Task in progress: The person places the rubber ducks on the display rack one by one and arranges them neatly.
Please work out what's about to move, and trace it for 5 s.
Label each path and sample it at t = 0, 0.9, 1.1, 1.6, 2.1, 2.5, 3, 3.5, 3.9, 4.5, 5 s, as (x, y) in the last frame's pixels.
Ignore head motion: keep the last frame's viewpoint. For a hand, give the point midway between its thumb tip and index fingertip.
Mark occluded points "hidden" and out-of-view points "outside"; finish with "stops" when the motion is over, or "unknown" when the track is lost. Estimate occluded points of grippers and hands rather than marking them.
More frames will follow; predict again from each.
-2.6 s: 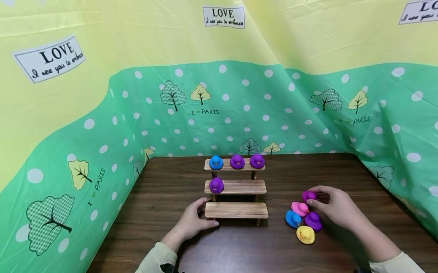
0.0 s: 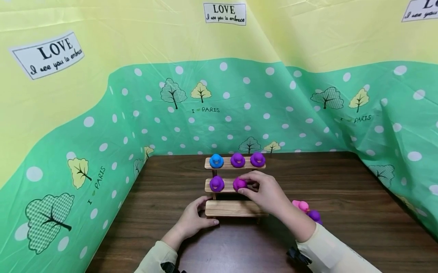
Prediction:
right hand: (245, 186) (245, 185) (247, 185) (262, 187) (290, 187) (304, 196) (307, 204) (308, 206) (308, 208) (307, 206) (307, 203)

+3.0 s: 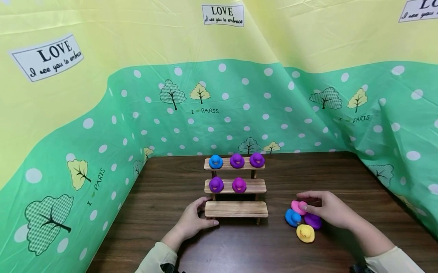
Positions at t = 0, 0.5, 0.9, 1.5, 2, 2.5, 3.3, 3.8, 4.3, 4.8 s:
pink rubber duck: (299, 207) (299, 207) (300, 207) (299, 205) (298, 202) (293, 195) (280, 187) (269, 185) (261, 184) (259, 184)
right hand: (307, 204) (307, 206) (308, 208) (307, 206) (307, 203) (302, 195) (288, 187) (277, 185) (270, 184) (267, 184)

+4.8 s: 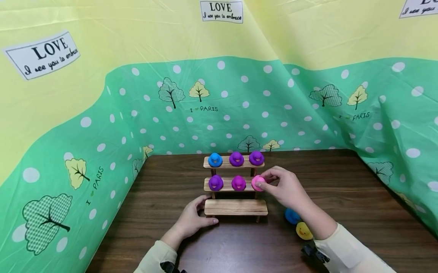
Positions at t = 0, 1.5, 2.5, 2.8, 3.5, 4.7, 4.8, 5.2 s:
blue rubber duck: (292, 217) (292, 217) (293, 216) (293, 216) (293, 216) (289, 211) (288, 210) (278, 210)
right hand: (266, 182) (287, 195) (297, 217) (298, 217) (298, 217) (296, 212) (294, 211) (285, 211)

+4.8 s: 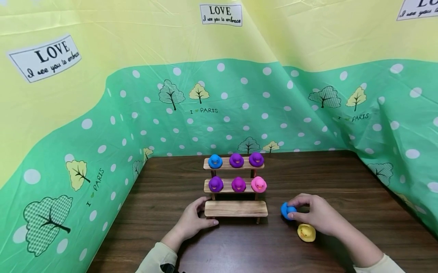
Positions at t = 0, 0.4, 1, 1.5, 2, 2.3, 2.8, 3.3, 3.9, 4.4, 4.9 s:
blue rubber duck: (288, 212) (278, 211) (257, 209) (239, 210) (225, 209) (218, 208) stops
right hand: (294, 212) (285, 212) (262, 211) (243, 211) (230, 210) (223, 209) (220, 208) (220, 209) (222, 209) (230, 210) (244, 209)

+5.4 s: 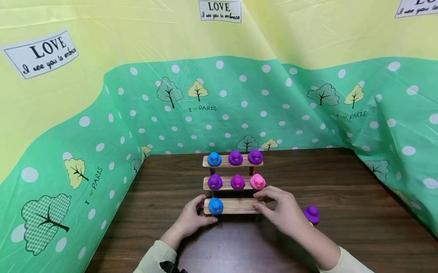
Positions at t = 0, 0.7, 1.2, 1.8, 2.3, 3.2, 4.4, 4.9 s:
right hand: (261, 204) (293, 193) (309, 201) (315, 214) (318, 214) stops

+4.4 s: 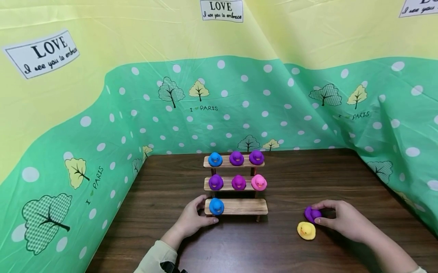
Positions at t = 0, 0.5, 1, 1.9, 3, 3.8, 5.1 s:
purple rubber duck: (313, 215) (312, 215) (312, 211) (279, 210) (250, 207) (238, 207) (239, 206)
right hand: (321, 217) (321, 217) (320, 214) (286, 213) (257, 210) (243, 209) (251, 209)

